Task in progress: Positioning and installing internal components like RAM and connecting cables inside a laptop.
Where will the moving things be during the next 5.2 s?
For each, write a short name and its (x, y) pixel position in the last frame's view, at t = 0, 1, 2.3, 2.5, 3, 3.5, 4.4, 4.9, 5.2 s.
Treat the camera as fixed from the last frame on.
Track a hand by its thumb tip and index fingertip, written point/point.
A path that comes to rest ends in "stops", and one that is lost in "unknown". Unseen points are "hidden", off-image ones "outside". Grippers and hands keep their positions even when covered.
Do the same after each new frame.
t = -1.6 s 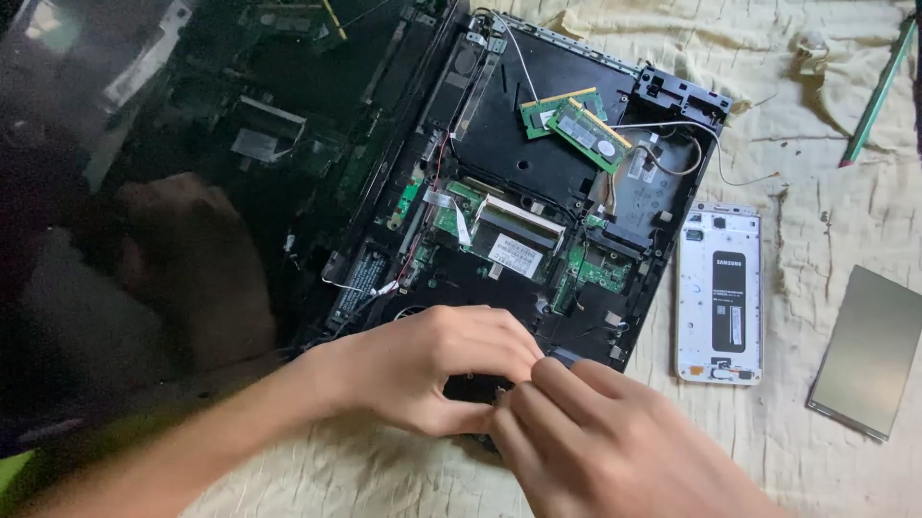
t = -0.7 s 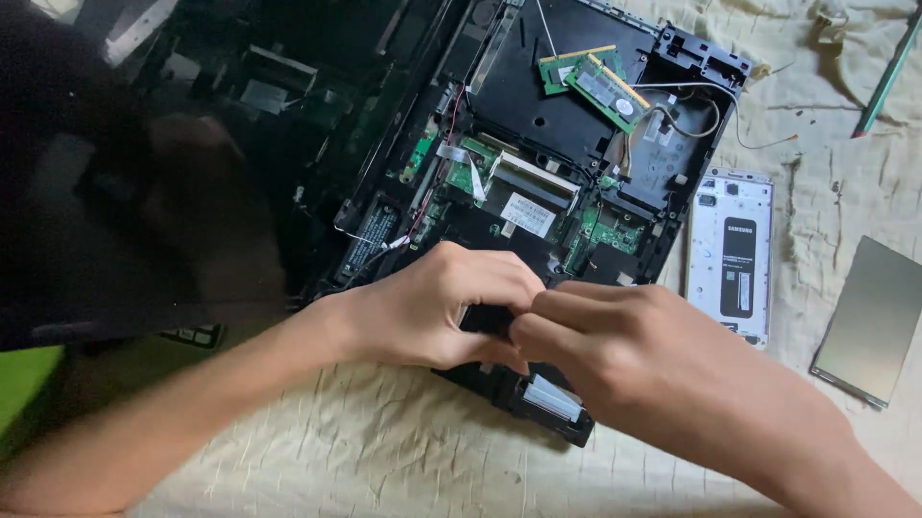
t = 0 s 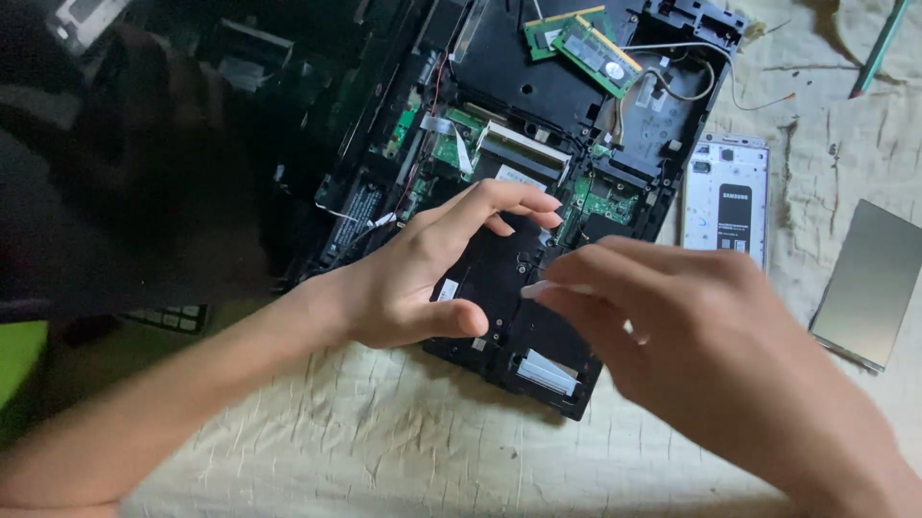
small silver screwdriver: (539, 289) (539, 265) hidden hidden hidden hidden hidden (541, 235) (542, 239)
left hand: (478, 316)/(552, 207) (515, 321)/(557, 236) (565, 274)/(529, 260) (549, 266)/(524, 264) (557, 287)/(549, 251) (528, 261)/(535, 279) (533, 252)/(538, 270) (548, 278)/(553, 247) (543, 268)/(540, 262)
right hand: (551, 306)/(552, 308) (551, 277)/(559, 275) (512, 260)/(551, 265) (514, 281)/(545, 275) (543, 276)/(561, 265) (553, 266)/(544, 212) (521, 283)/(552, 278) (536, 273)/(571, 284) (511, 283)/(560, 281)

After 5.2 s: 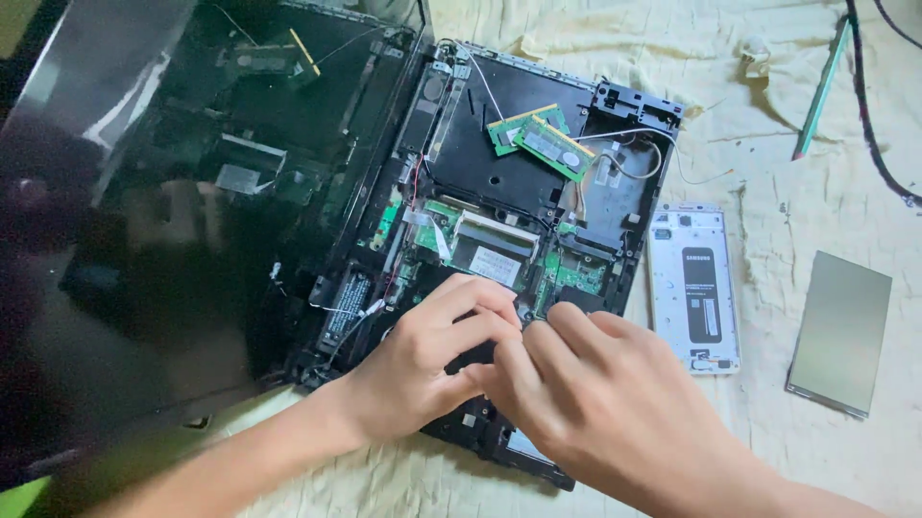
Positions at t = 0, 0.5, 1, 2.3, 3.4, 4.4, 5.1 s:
left hand: (509, 369)/(513, 352) (504, 345)/(517, 353) (513, 384)/(529, 345) (491, 352)/(505, 347) (501, 343)/(509, 352) (515, 361)/(516, 352) (509, 360)/(526, 346)
right hand: (488, 374)/(531, 370) (508, 382)/(528, 373) (519, 374)/(546, 378) (472, 386)/(512, 345) (508, 381)/(537, 395) (547, 371)/(532, 375) (524, 372)/(559, 393)

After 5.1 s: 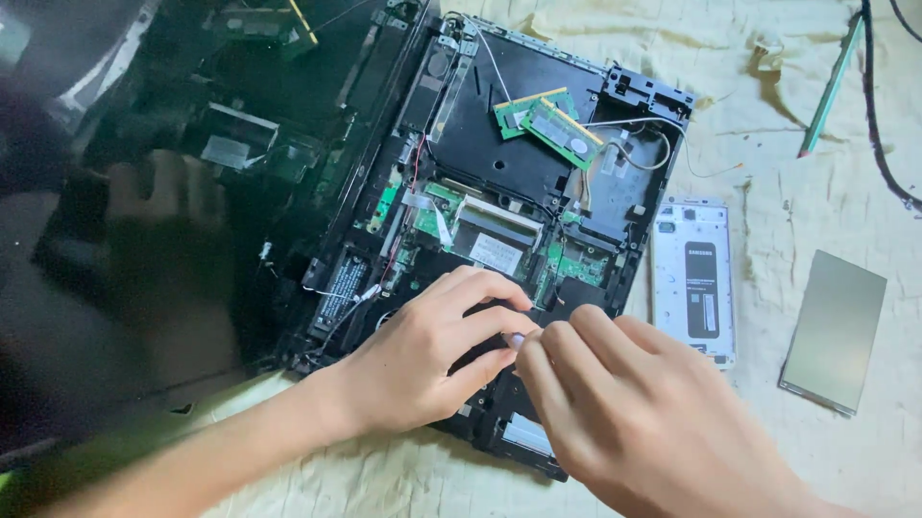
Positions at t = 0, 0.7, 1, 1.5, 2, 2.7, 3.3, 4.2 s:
left hand: (512, 351)/(529, 337) (514, 354)/(517, 346) (508, 342)/(517, 341) (520, 352)/(514, 339) (513, 339)/(525, 335) (517, 353)/(521, 324) (511, 339)/(529, 315) (513, 338)/(518, 334)
right hand: (528, 364)/(564, 386) (523, 365)/(554, 393) (518, 377)/(540, 396) (521, 368)/(585, 389) (523, 368)/(542, 374) (538, 332)/(543, 348) (545, 349)/(537, 369) (539, 372)/(526, 367)

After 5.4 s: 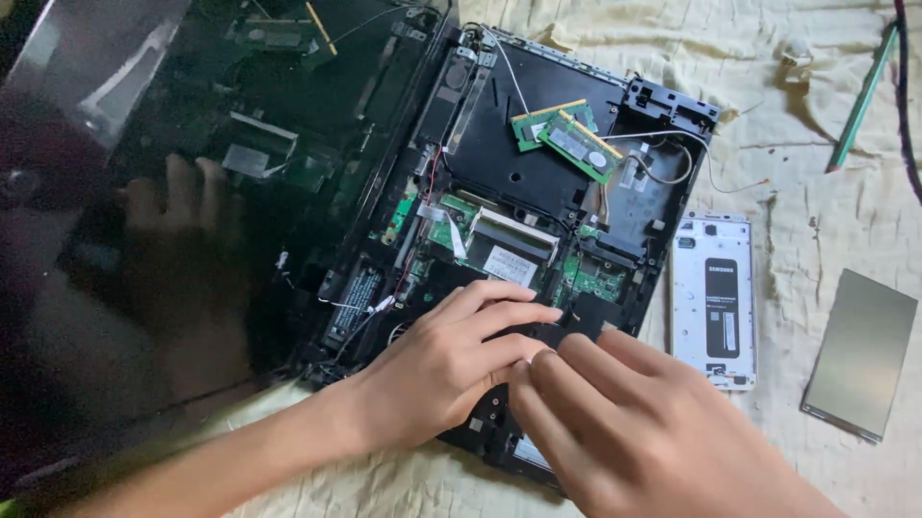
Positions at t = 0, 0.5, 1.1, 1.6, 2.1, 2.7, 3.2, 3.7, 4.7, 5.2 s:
small silver screwdriver: hidden hidden (731, 165) (622, 192) (631, 251) (643, 334) hidden hidden hidden hidden
green RAM stick with round sticker: (581, 147) (581, 147) (581, 147) (580, 145) (618, 129) (569, 299) (536, 283) (601, 247) (515, 258) (515, 258)
left hand: (526, 361)/(542, 351) (529, 374)/(549, 326) (535, 378)/(552, 320) (530, 367)/(547, 332) (524, 363)/(545, 336) (501, 324)/(522, 300) (500, 322)/(518, 289) (499, 318)/(478, 249) stops
right hand: (493, 434)/(546, 406) (577, 403)/(552, 411) (757, 147)/(739, 134) (648, 185)/(605, 131) (637, 153)/(633, 171) (581, 308)/(577, 300) (585, 297)/(557, 283) (627, 259)/(618, 251) (532, 290)/(529, 279) (526, 290)/(528, 287)

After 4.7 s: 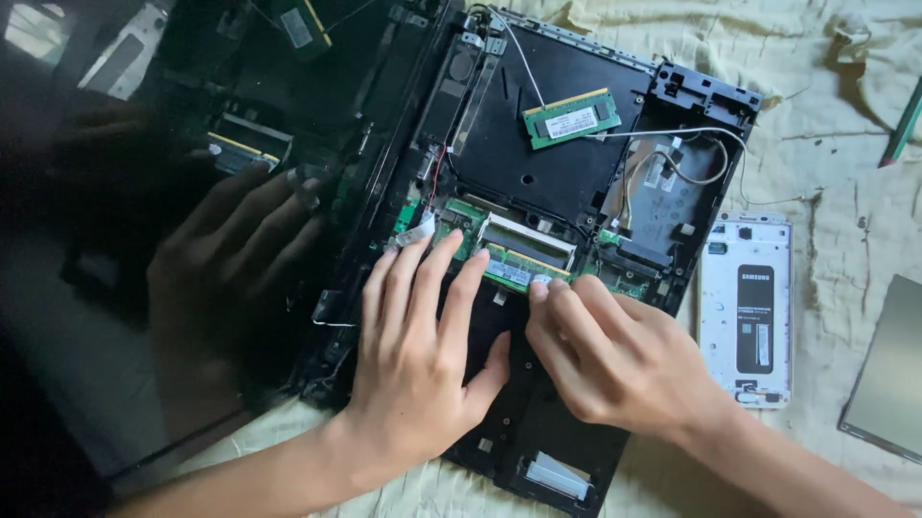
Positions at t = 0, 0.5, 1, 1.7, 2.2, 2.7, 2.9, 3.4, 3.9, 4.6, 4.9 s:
left hand: (504, 330)/(484, 257) (508, 332)/(484, 257) (508, 334)/(485, 249) (506, 335)/(486, 246) (506, 336)/(501, 265) (505, 339)/(506, 270) stops
right hand: (540, 304)/(537, 292) (533, 304)/(536, 299) (536, 298)/(535, 290) (527, 282)/(530, 278) (522, 286)/(534, 275) (526, 285)/(543, 276) (540, 282)/(560, 275) (567, 337)/(548, 298) (556, 339)/(536, 291) (549, 326)/(535, 294) (554, 331)/(534, 294)

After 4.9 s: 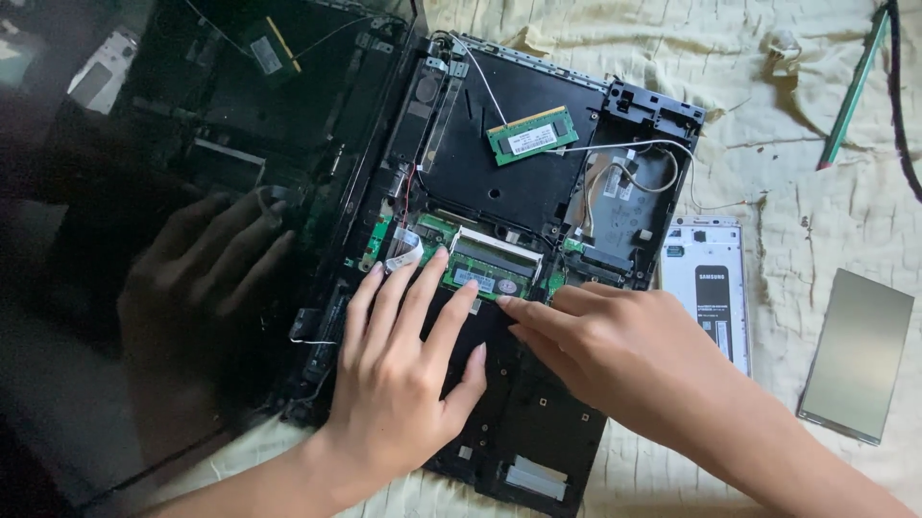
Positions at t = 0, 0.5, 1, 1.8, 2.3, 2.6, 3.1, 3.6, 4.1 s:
small silver screwdriver: hidden hidden hidden hidden (611, 191) (704, 187) hidden hidden hidden
green RAM stick with white label: (532, 135) (532, 135) (532, 135) (532, 144) (545, 157) (599, 138) (501, 278) (490, 265) (483, 264)
right hand: (524, 338)/(504, 304) (526, 335)/(505, 307) (529, 336)/(506, 306) (548, 179)/(538, 124) (571, 149)/(563, 148) (628, 139)/(625, 147) (527, 303)/(517, 282) (507, 282)/(510, 284) (499, 283)/(500, 279)

